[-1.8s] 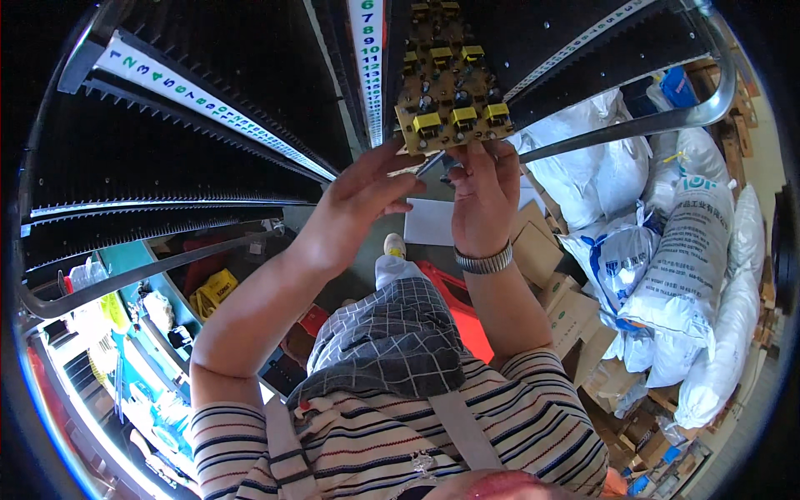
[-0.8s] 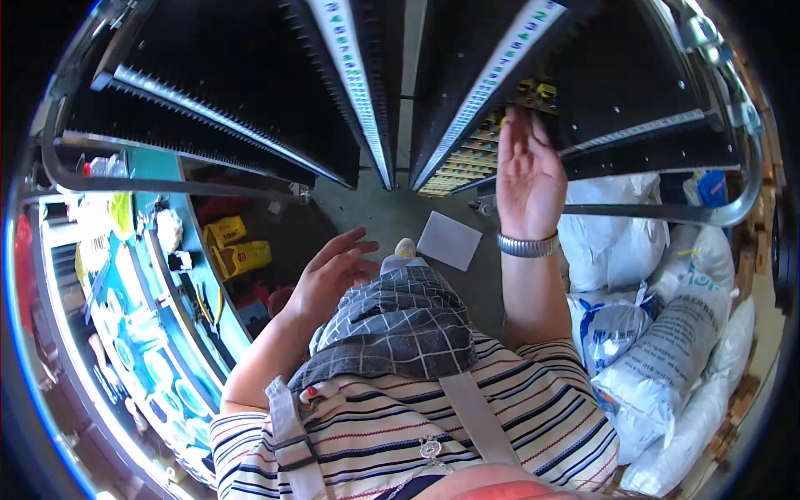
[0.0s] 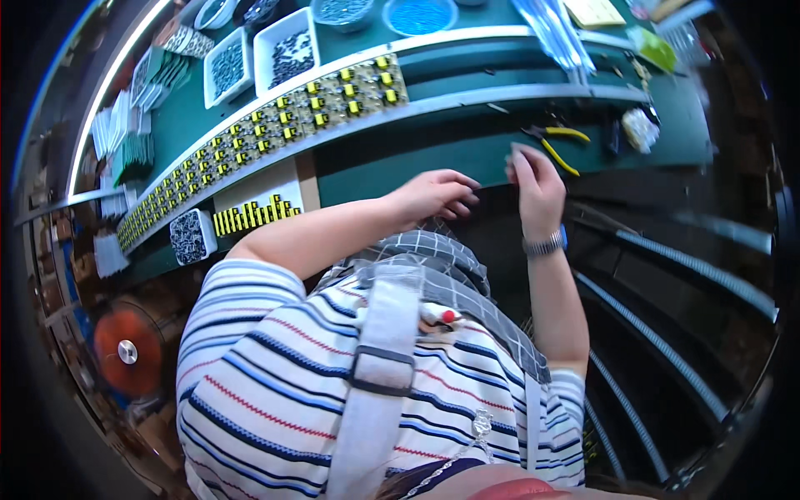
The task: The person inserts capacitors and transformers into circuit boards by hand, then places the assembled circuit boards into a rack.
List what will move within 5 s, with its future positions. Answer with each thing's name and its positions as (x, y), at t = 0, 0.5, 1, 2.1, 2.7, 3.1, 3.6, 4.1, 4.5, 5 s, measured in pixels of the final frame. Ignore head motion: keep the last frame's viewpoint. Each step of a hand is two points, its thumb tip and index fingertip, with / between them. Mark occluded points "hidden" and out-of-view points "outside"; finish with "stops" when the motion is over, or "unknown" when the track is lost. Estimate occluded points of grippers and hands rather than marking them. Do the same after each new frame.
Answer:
circuit board with yellow transformers: (355, 91) (335, 83) (351, 69) (668, 368) (648, 407) (650, 408) (656, 407) (659, 407) (667, 409) (675, 409)
left hand: (469, 192)/(478, 189) (321, 111)/(329, 107) (312, 73)/(312, 79) (697, 305)/(688, 295) (679, 374)/(666, 377) (669, 388)/(664, 387) (668, 383)/(664, 389) (666, 380)/(665, 385) (674, 385)/(667, 386) (675, 389)/(668, 389)
right hand: (519, 158)/(516, 150) (393, 65)/(393, 66) (422, 56)/(422, 57) (612, 395)/(621, 391) (596, 433)/(598, 433) (601, 429)/(603, 430) (609, 422)/(612, 423) (616, 414)/(617, 416) (627, 412)/(628, 415) (636, 412)/(635, 413)

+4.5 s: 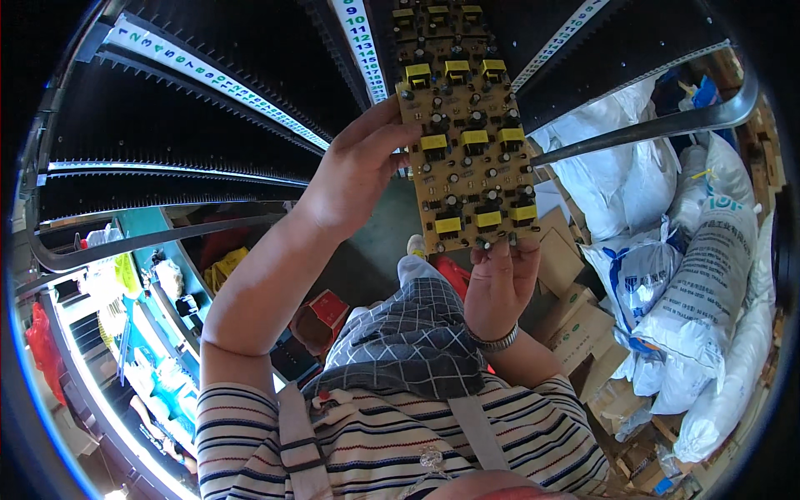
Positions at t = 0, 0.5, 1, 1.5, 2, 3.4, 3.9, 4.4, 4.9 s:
circuit board with yellow transformers: (469, 152) (465, 127) (461, 86) (463, 58) (443, 46) stops
circuit board with yellow transformers: (325, 485) (325, 485) (325, 485) (325, 485) (325, 485) (322, 480) (294, 474) (312, 400) (498, 227)
left hand: (407, 123)/(435, 112) (410, 128)/(437, 109) (365, 177)/(383, 149) (318, 259)/(334, 226) (386, 424)/(389, 394) outside/(331, 499) outside/(292, 496) (247, 450)/(238, 413) (352, 148)/(391, 108)
right hand: (505, 249)/(515, 235) (506, 218)/(515, 207) (492, 148)/(498, 139) (474, 102)/(470, 104) (476, 341)/(476, 346) (301, 470)/(300, 466) (280, 460)/(278, 457) (382, 393)/(369, 384) (583, 293)/(582, 281)

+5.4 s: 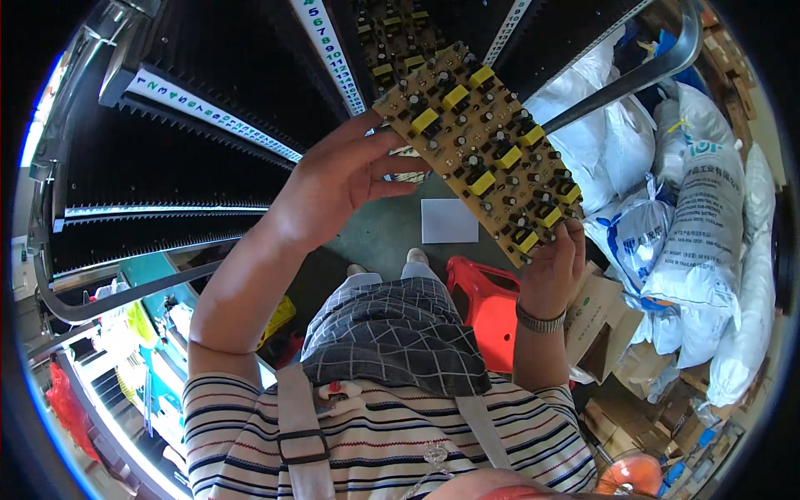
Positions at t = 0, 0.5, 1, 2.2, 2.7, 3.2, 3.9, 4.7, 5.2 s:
circuit board with yellow transformers: (481, 152) (470, 145) (455, 140) (434, 57) (516, 42) (426, 80) stops
left hand: (380, 129)/(416, 114) (384, 132)/(408, 95) (377, 125)/(397, 90) (336, 215)/(348, 176) (388, 253)/(397, 218) (413, 407)/(411, 382) outside outside outside
right hand: (565, 228)/(562, 211) (541, 229)/(539, 220) (513, 226)/(517, 212) (450, 99)/(448, 93) (555, 116)/(538, 77) (623, 155)/(607, 128) outside outside outside

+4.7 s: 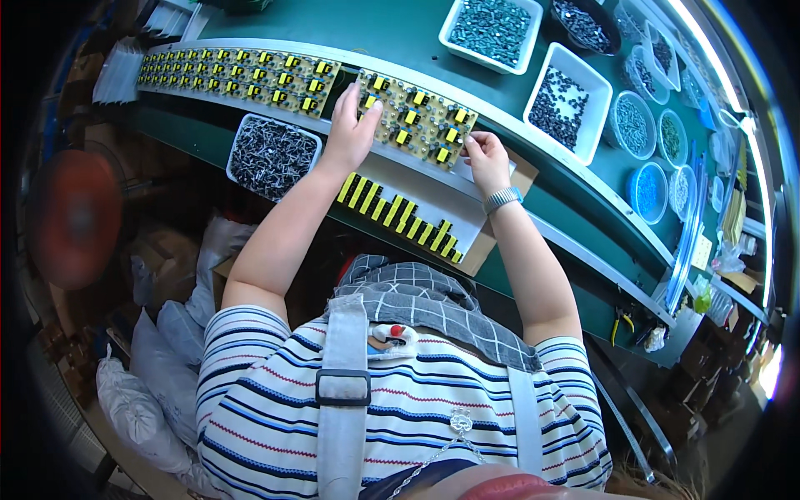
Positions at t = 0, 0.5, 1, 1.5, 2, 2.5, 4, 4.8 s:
circuit board with yellow transformers: (412, 119) (502, 147) (631, 370) (577, 474) (561, 485) (561, 484) (572, 489) (576, 487)
left hand: (378, 104)/(363, 85) (465, 98)/(447, 86) (666, 350)/(664, 319) (616, 462)/(612, 455) (592, 482)/(584, 478) (583, 483)/(577, 482) (584, 484)/(577, 482) (589, 472)/(584, 467)
right hand: (467, 135)/(467, 135) (551, 178)/(549, 174) (611, 388)/(613, 384) (543, 481)/(544, 481) (527, 490)/(528, 490) (531, 486)/(531, 487) (557, 488)/(555, 487) (567, 486)/(565, 484)

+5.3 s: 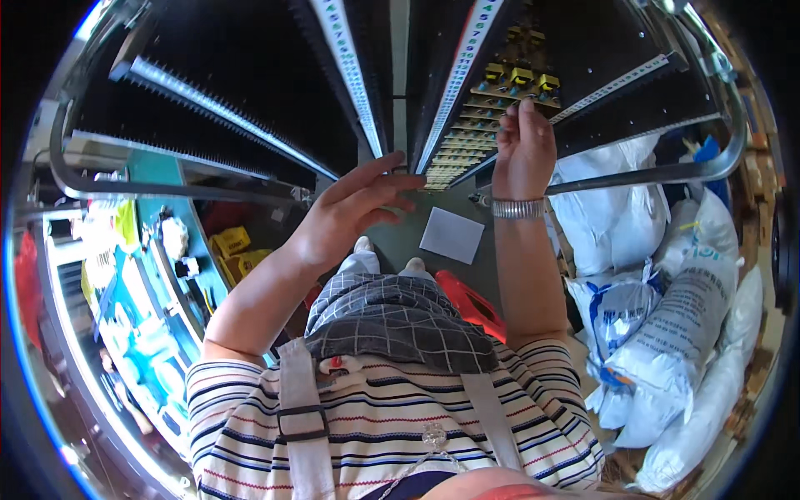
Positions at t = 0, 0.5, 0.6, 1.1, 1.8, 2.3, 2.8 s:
circuit board with yellow transformers: (520, 67) (607, 198) (607, 198) hidden hidden hidden hidden
left hand: (389, 175)/(405, 150) (347, 288)/(364, 261) (350, 297)/(367, 271) (299, 335)/(307, 316) (220, 395)/(221, 383) (169, 390)/(170, 381) (138, 355)/(137, 355)
right hand: (535, 95)/(531, 99) (550, 210)/(538, 215) (519, 220)/(509, 225) (330, 264)/(328, 260) (167, 333)/(169, 330) (156, 321)/(158, 319) (158, 315)/(160, 311)

